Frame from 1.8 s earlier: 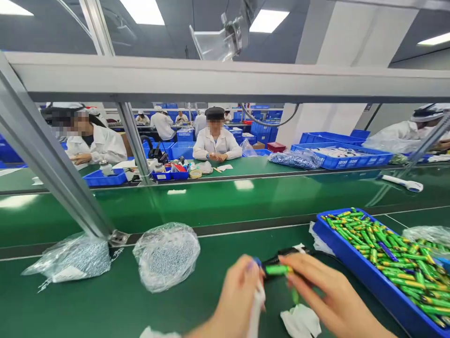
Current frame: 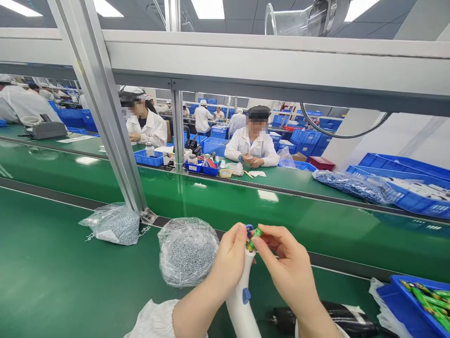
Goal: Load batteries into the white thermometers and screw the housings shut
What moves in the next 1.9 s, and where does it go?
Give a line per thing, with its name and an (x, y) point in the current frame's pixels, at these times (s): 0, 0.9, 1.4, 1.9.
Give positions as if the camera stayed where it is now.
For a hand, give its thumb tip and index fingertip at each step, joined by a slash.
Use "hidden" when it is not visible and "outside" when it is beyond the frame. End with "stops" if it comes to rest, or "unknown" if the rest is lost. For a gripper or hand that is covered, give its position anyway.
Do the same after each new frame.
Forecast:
white thermometer with blue trim: (240, 300) (226, 292) (220, 289) (250, 207)
left hand: (246, 220)/(249, 242) (230, 220)/(242, 231) (229, 218)/(234, 207) (251, 235)/(252, 227)
right hand: (256, 239)/(257, 232) (248, 240)/(234, 222) (240, 237)/(228, 219) (258, 218)/(258, 215)

